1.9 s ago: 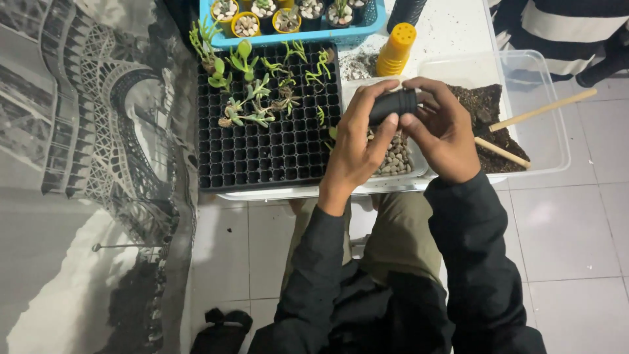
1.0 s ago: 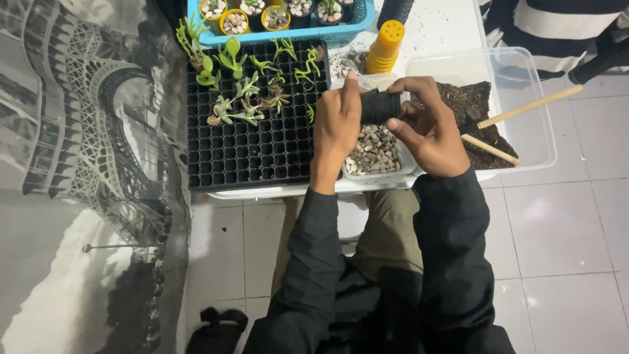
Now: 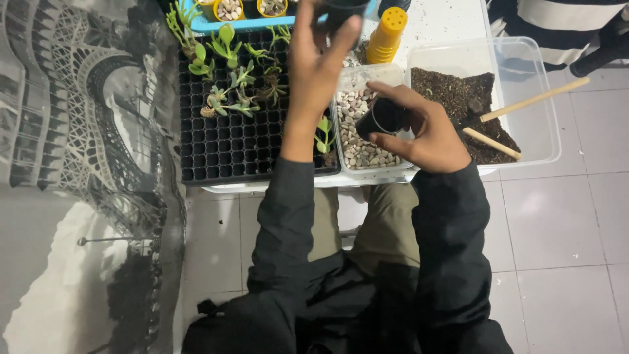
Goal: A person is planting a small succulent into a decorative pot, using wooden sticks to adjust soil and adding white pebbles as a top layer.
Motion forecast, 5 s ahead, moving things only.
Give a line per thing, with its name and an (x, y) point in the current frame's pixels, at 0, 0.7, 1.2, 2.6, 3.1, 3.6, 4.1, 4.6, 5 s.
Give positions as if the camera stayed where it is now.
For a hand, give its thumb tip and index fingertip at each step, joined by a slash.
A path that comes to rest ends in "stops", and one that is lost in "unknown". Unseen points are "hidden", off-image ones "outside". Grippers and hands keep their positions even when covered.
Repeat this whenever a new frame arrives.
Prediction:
small black plastic pot: (344, 12) (359, 46) (353, 51) stops
mini shovel with wooden handle: (523, 103) (523, 103) (523, 103) (517, 120) (511, 134) (505, 110) (493, 113) (506, 111) (514, 126)
left hand: (354, 29)/outside (365, 47)/(349, 39) (368, 147)/(375, 88) (388, 128)/(372, 82) stops
right hand: (369, 137)/(367, 87) (368, 138)/(372, 88) (367, 138)/(388, 99) (519, 126)/(528, 116) (526, 135)/(541, 120) (543, 105)/(540, 107) (517, 111)/(514, 115) (529, 111)/(528, 113) (542, 112)/(534, 119)

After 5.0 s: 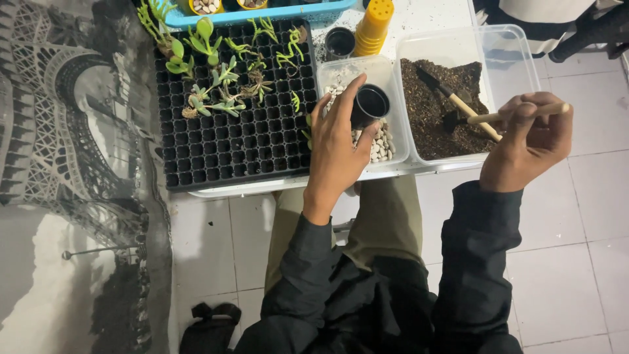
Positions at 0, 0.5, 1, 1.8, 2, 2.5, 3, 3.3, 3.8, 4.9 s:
mini shovel with wooden handle: (507, 115) (488, 115) (470, 111) (453, 125) (453, 125) (450, 118) stops
right hand: (535, 100)/(526, 107) (514, 96)/(501, 110) (476, 101)/(479, 113) (446, 126)/(452, 121) (453, 126)/(449, 116) (453, 121)/(451, 108) (454, 119)/(451, 112) (450, 119)/(450, 111) (455, 121)/(452, 102) (451, 125)/(451, 110)

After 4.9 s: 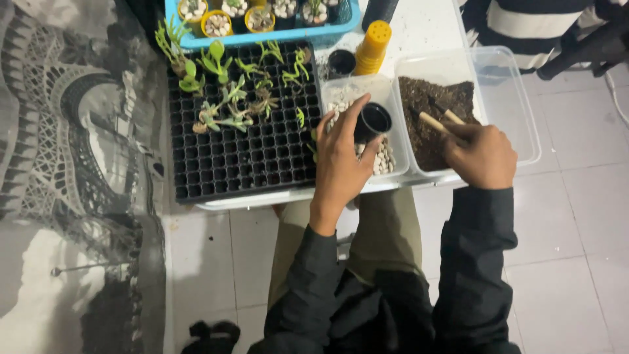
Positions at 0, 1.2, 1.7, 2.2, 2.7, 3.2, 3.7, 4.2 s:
small black plastic pot: (372, 121) (370, 122) (394, 96) (425, 70) (420, 57) (420, 60) (427, 79) (425, 80)
mini shovel with wooden handle: (445, 131) (446, 130) (444, 132) (449, 131) (453, 134) (475, 133) (513, 139) (515, 135)
left hand: (380, 138)/(368, 96) (378, 138)/(365, 98) (403, 122)/(388, 71) (420, 95)/(427, 39) (422, 84)/(413, 25) (420, 88)/(414, 31) (417, 104)/(429, 50) (417, 105)/(425, 46)
right hand: (447, 140)/(446, 126) (450, 135)/(446, 118) (453, 144)/(440, 125) (461, 143)/(443, 115) (457, 141)/(443, 115) (487, 148)/(468, 118) (535, 162)/(508, 130) (538, 158)/(509, 132)

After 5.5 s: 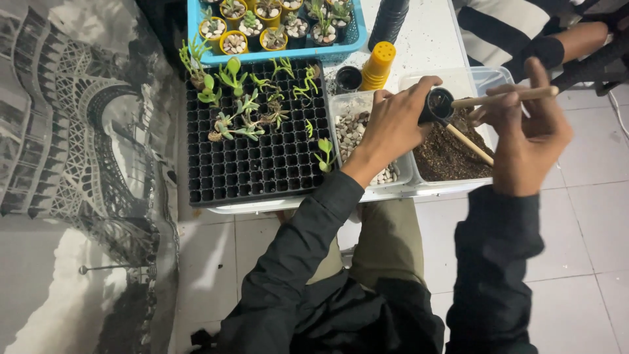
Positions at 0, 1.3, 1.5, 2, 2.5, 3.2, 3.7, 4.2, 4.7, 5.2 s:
small black plastic pot: (436, 105) (431, 93) (426, 91) (426, 90) (425, 92) (426, 92) (425, 93) (426, 90) (428, 101) (430, 116)
mini shovel with wooden handle: (493, 98) (480, 109) (472, 114) (472, 118) (469, 124) (467, 128) (469, 128) (479, 122) (497, 117) (519, 114)
left hand: (425, 127)/(439, 82) (420, 112)/(434, 73) (420, 112)/(430, 70) (424, 113)/(428, 68) (423, 113)/(427, 69) (423, 114)/(427, 70) (422, 115)/(426, 70) (423, 112)/(425, 65) (427, 120)/(432, 78) (429, 134)/(442, 80)
right hand: (509, 95)/(524, 65) (501, 106)/(495, 106) (494, 114)/(490, 109) (495, 107)/(495, 97) (492, 113)/(498, 95) (488, 123)/(492, 95) (491, 116)/(499, 86) (506, 112)/(515, 83) (528, 109)/(548, 80) (555, 110)/(582, 91)

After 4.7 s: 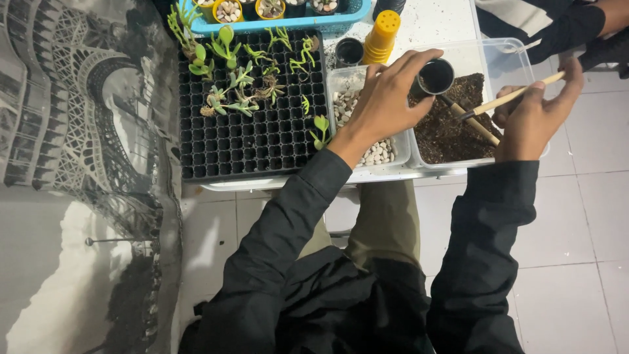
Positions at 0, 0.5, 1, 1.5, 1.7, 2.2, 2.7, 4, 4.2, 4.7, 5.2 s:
small black plastic pot: (432, 79) (434, 95) (436, 103) (434, 100) (436, 98) (434, 95) (432, 89) (432, 91) (432, 91) (428, 99) (430, 93)
mini shovel with wooden handle: (507, 98) (532, 95) (528, 86) (526, 74) (540, 77) (568, 82) (528, 79) (475, 100) (476, 98) (480, 91) (500, 83)
left hand: (431, 100)/(438, 52) (432, 115)/(448, 56) (435, 124)/(451, 64) (434, 120)/(452, 62) (435, 118)/(452, 61) (434, 113)/(450, 61) (433, 106)/(443, 55) (433, 108)/(442, 56) (432, 108)/(442, 56) (427, 117)/(446, 62) (433, 111)/(443, 59)
right hand: (542, 89)/(568, 57) (572, 91)/(605, 69) (568, 73)/(618, 54) (507, 78)/(516, 64) (529, 75)/(554, 59) (573, 79)/(587, 73) (517, 88)/(534, 69) (472, 100)/(497, 66) (473, 99)/(503, 70) (478, 96)/(505, 57) (499, 87)/(542, 50)

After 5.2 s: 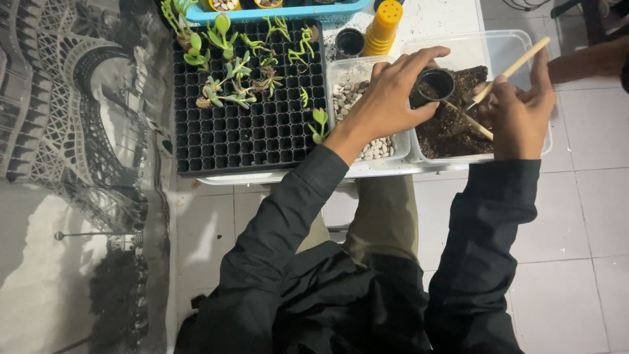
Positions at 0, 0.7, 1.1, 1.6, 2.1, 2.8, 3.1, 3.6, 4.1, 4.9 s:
small black plastic pot: (432, 87) (444, 105) (446, 107) (439, 95) (438, 92) (435, 96) (435, 98) (433, 97) (431, 69) (433, 72)
mini shovel with wooden handle: (502, 78) (534, 77) (539, 63) (540, 68) (547, 70) (534, 68) (538, 71) (541, 73) (513, 79) (477, 89)
left hand: (435, 105)/(447, 52) (447, 133)/(458, 67) (448, 136)/(458, 68) (437, 117)/(455, 59) (435, 114)/(453, 55) (435, 116)/(450, 60) (436, 118)/(449, 62) (436, 117)/(448, 60) (435, 90)/(433, 29) (435, 94)/(434, 31)
right hand: (502, 82)/(546, 45) (534, 78)/(589, 61) (524, 66)/(610, 41) (506, 76)/(535, 33) (524, 73)/(557, 33) (504, 73)/(528, 40) (510, 80)/(512, 56) (521, 75)/(536, 45) (501, 78)/(488, 77) (477, 88)/(477, 86)

